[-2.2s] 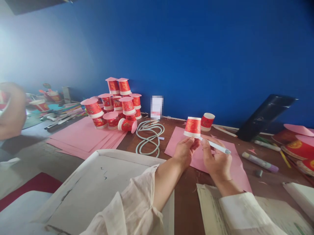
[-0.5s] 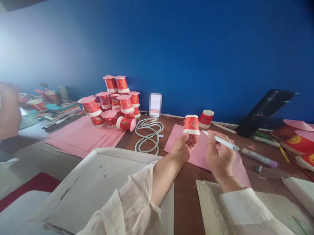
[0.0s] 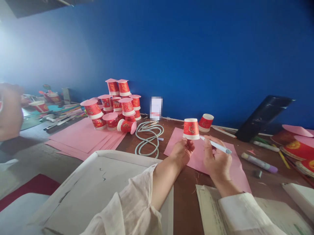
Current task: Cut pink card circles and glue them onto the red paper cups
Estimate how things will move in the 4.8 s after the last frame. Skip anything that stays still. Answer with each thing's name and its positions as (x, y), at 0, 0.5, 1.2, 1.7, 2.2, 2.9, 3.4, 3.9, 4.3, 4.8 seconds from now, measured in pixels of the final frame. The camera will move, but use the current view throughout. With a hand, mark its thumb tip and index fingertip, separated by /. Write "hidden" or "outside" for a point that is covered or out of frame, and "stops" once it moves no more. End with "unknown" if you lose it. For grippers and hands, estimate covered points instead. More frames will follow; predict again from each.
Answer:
red paper cup: (191, 129) (190, 130) (189, 133) (195, 139) (200, 140) (195, 140) (198, 134) (183, 131) (185, 135) (204, 135)
white marker pen: (217, 146) (217, 146) (217, 144) (224, 145) (232, 147) (229, 145) (230, 145) (220, 142) (220, 142) (217, 141)
left hand: (186, 137)/(186, 137) (186, 138)/(187, 136) (189, 142)/(189, 140) (192, 144)/(196, 148) (200, 134)/(195, 144) (202, 132)/(191, 118) (199, 136)/(198, 129) (180, 126)/(173, 121) (182, 138)/(173, 125) (160, 138)/(160, 136)
right hand: (207, 140)/(204, 137) (207, 140)/(204, 137) (207, 139)/(205, 139) (217, 139)/(214, 137) (225, 139)/(218, 138) (221, 138)/(216, 137) (221, 138)/(215, 137) (215, 137)/(207, 139) (216, 136)/(210, 137) (213, 137)/(212, 141)

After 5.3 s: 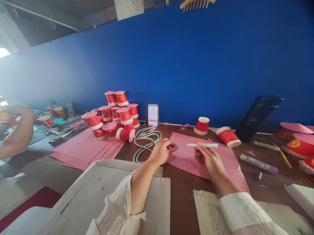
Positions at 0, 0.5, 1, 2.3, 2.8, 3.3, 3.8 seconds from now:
white marker pen: (204, 145) (200, 147) (197, 148) (169, 138) (166, 138) stops
left hand: (177, 148)/(177, 147) (179, 149)/(180, 148) (181, 151)/(183, 150) (166, 145)/(166, 147) (166, 147)/(166, 147) (164, 146)/(166, 147) (167, 149)/(166, 149)
right hand: (198, 144)/(196, 146) (193, 145)/(189, 144) (189, 146)/(186, 148) (189, 147)/(187, 145) (187, 150)/(184, 148) (233, 128)/(231, 126) (236, 184)/(233, 165)

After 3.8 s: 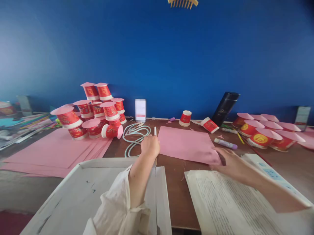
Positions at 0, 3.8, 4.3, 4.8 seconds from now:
pink card sheet: (187, 144) (177, 134) (159, 115) (178, 121)
left hand: (157, 142)/(156, 141) (169, 137)/(169, 136) (145, 123)/(150, 120) (153, 126)/(157, 124)

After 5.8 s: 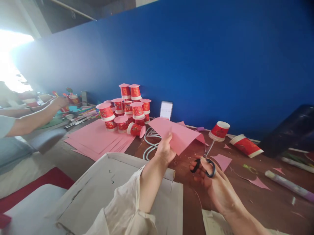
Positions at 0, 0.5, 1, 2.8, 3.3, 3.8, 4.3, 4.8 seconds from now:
black-handled scissors: (205, 161) (196, 163) stops
right hand: (202, 160)/(196, 158) (195, 163)/(190, 157) (194, 162)/(190, 157) (194, 161)/(191, 161) stops

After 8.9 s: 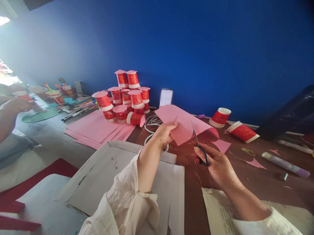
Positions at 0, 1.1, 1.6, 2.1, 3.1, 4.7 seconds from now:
pink card sheet: (184, 124) (183, 124) (183, 124) (188, 127) (189, 127) (192, 130)
black-handled scissors: (199, 148) (200, 150) (201, 150) (202, 149) (203, 151) (208, 155)
left hand: (179, 122)/(180, 118) (178, 122)/(179, 118) (179, 124)/(179, 119) (181, 127)/(181, 122) (182, 127)/(183, 124) (183, 130)/(184, 126)
right hand: (194, 147)/(191, 145) (195, 149)/(191, 145) (196, 150)/(192, 146) (198, 151)/(194, 151) (199, 152)/(195, 150) (204, 156)/(203, 161)

